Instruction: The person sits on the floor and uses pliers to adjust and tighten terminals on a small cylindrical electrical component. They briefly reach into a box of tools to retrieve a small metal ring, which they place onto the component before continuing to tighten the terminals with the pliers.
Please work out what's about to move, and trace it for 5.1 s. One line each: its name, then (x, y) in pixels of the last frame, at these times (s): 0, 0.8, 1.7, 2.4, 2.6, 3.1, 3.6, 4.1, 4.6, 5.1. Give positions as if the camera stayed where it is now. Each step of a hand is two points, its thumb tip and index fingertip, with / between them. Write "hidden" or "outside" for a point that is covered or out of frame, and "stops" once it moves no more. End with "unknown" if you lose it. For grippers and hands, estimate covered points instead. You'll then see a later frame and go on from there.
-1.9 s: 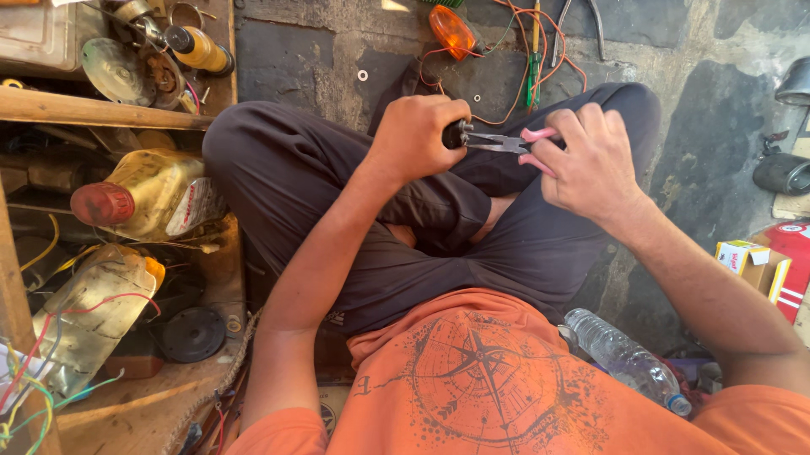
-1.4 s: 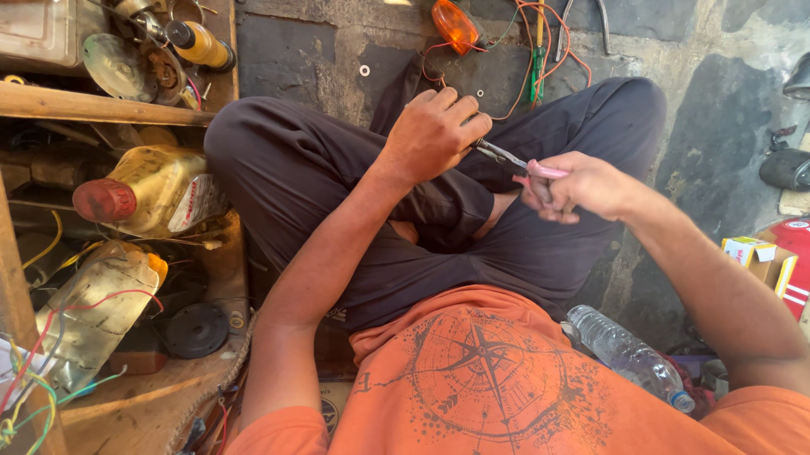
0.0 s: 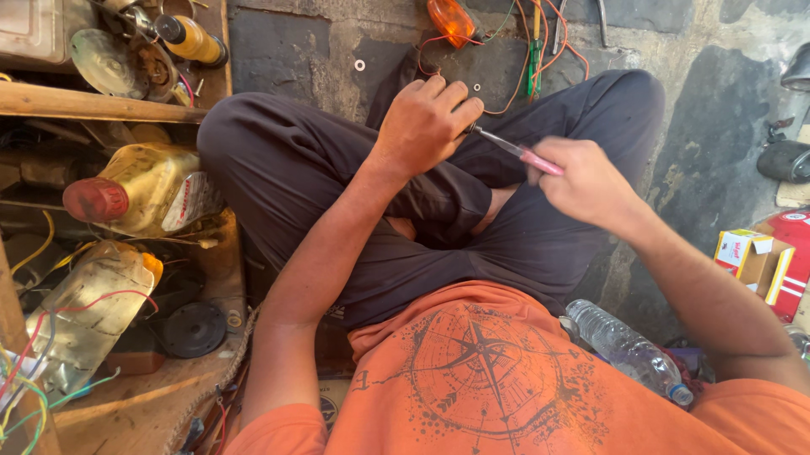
pink-handled needle-nose pliers: (521, 153) (529, 135) (523, 154) (532, 132) (535, 132) (532, 129) (526, 146) (534, 142) (531, 128) (529, 130)
right hand: (539, 170)/(533, 172) (531, 151)/(540, 129) (541, 176)/(527, 177) (544, 145)/(549, 126) (545, 146)/(553, 125) (545, 145)/(548, 122) (545, 169)/(538, 168) (559, 175)/(542, 162) (546, 142)/(551, 124) (540, 145)/(541, 129)

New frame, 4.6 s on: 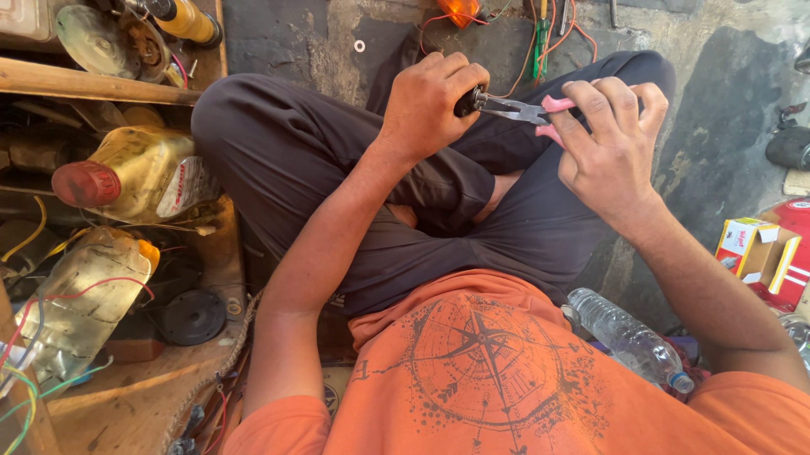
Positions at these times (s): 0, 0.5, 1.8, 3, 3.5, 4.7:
pink-handled needle-nose pliers: (537, 115) (534, 118) (524, 116) (529, 154) stops
black cylindrical solenoid with metal terminals: (468, 101) (469, 103) (459, 78) (472, 113) stops
left hand: (477, 103)/(480, 85) (478, 104)/(480, 82) (481, 88)/(476, 69) (482, 111)/(489, 100) (478, 110)/(480, 105) (483, 105)/(487, 96)
right hand: (551, 130)/(557, 111) (545, 133)/(547, 117) (545, 135)/(533, 126) (568, 197)/(547, 191) (562, 178)/(549, 177) (566, 197)/(539, 188)

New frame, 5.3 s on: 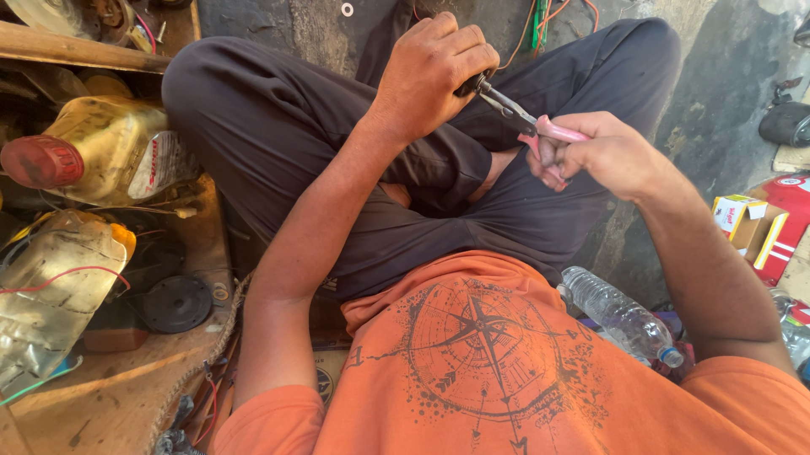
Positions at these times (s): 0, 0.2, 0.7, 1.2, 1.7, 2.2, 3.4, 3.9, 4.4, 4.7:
pink-handled needle-nose pliers: (532, 125) (531, 123) (528, 126) (531, 123) (529, 126) (528, 126) (527, 102) (533, 93) (539, 106) (537, 105)
black cylindrical solenoid with metal terminals: (470, 83) (469, 82) (471, 82) (470, 82) (468, 82) (467, 84) (458, 55) (457, 57) (467, 89) (466, 93)
left hand: (481, 76)/(487, 65) (481, 72)/(483, 66) (483, 79)/(489, 66) (481, 74)/(490, 63) (479, 74)/(488, 66) (480, 76)/(489, 65) (481, 58)/(476, 43) (483, 64)/(477, 48) (487, 122)/(490, 99) (484, 127)/(490, 103)
right hand: (564, 170)/(553, 165) (565, 162)/(549, 158) (572, 177)/(537, 164) (571, 170)/(553, 166) (574, 170)/(543, 163) (564, 159)/(543, 164) (546, 127)/(540, 111) (545, 127)/(534, 112) (543, 119)/(546, 104) (547, 120)/(548, 104)

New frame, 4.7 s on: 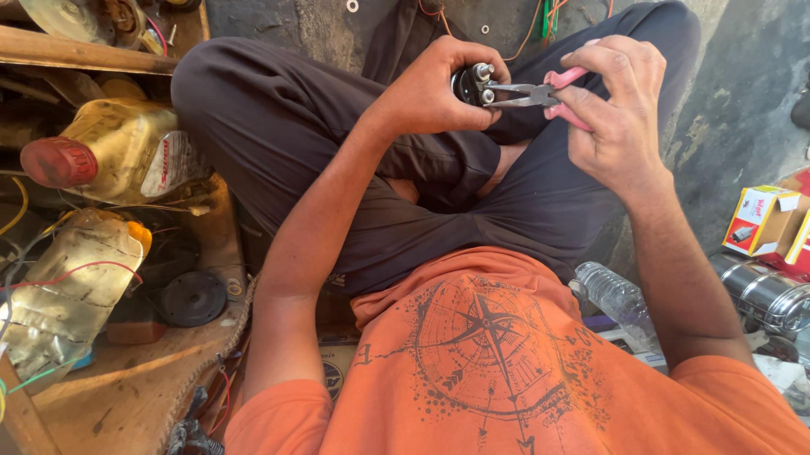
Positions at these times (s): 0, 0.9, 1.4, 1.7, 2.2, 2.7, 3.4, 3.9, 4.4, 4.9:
pink-handled needle-nose pliers: (545, 95) (550, 96) (545, 101) (541, 105) (539, 106) (532, 106) (536, 108) (513, 122) (534, 96) (536, 100)
black cylindrical solenoid with metal terminals: (472, 85) (487, 66) (480, 80) (481, 89) (479, 84) (478, 71) (476, 73) (474, 64) (467, 75) (469, 84)
left hand: (491, 119)/(497, 94) (498, 88)/(515, 40) (498, 108)/(506, 81) (493, 116)/(499, 90) (494, 108)/(497, 82) (500, 87)/(496, 57) (494, 91)/(492, 58) (485, 66)/(483, 33) (490, 97)/(488, 68) (488, 109)/(490, 82)
right hand: (556, 110)/(556, 93) (558, 124)/(552, 114) (555, 121)/(550, 113) (549, 120)/(545, 112) (548, 122)/(550, 114) (542, 131)/(536, 122) (541, 124)/(539, 116) (520, 160)/(521, 153) (542, 116)/(542, 107) (542, 114)/(543, 104)

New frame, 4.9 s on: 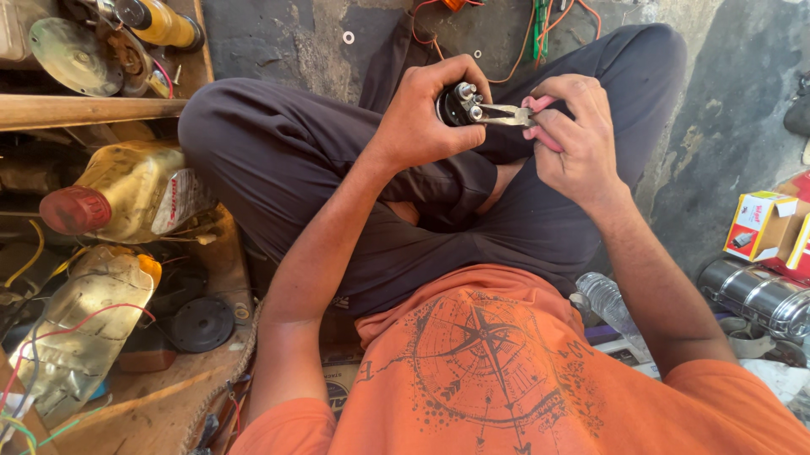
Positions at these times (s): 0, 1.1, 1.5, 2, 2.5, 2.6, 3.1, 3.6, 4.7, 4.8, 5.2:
pink-handled needle-nose pliers: (525, 116) (525, 119) (527, 117) (524, 119) (520, 115) (521, 113) (529, 128) (536, 119) (540, 126) (540, 122) (522, 115)
black cylindrical solenoid with metal terminals: (458, 105) (462, 110) (460, 112) (460, 113) (462, 92) (467, 87) (491, 100) (475, 100) (474, 125) (472, 118) (482, 94)
left hand: (478, 128)/(478, 102) (479, 136)/(481, 110) (480, 138)/(481, 110) (478, 139)/(481, 112) (486, 105)/(478, 75) (486, 104)/(481, 65) (483, 101)/(505, 63) (487, 116)/(494, 80) (488, 152)/(493, 125) (489, 143)/(494, 114) (479, 102)/(488, 66)
right hand: (532, 130)/(532, 120) (530, 128)/(535, 116) (531, 126)/(533, 107) (528, 126)/(530, 109) (524, 130)/(526, 119) (524, 129)/(524, 122) (535, 152)/(535, 153) (542, 140)/(539, 131) (552, 142)/(549, 136) (548, 141)/(545, 131) (529, 141)/(527, 136)

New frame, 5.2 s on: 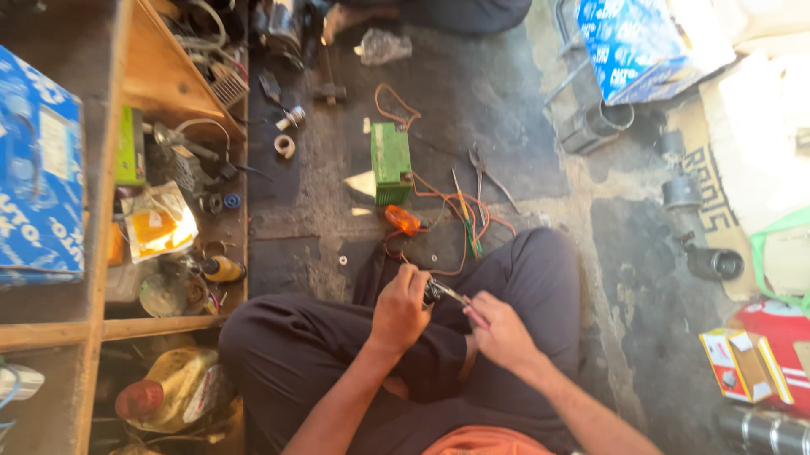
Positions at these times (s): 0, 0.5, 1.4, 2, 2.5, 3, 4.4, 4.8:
pink-handled needle-nose pliers: (462, 301) (460, 307) (464, 283) (464, 289) (464, 286) stops
black cylindrical solenoid with metal terminals: (430, 292) (421, 300) stops
left hand: (431, 297)/(428, 275) (436, 303)/(426, 283) (435, 311)/(432, 292) (438, 320)/(435, 303) (435, 317)/(432, 298) (433, 314)/(430, 296) (433, 312)/(426, 280) (435, 317)/(428, 286)
right hand: (472, 317)/(470, 314) (479, 326)/(466, 316) (478, 293)/(467, 284) (475, 299)/(470, 293) (482, 296)/(477, 294) (485, 299)/(475, 295) (474, 290)/(463, 280) (470, 290)/(460, 281)

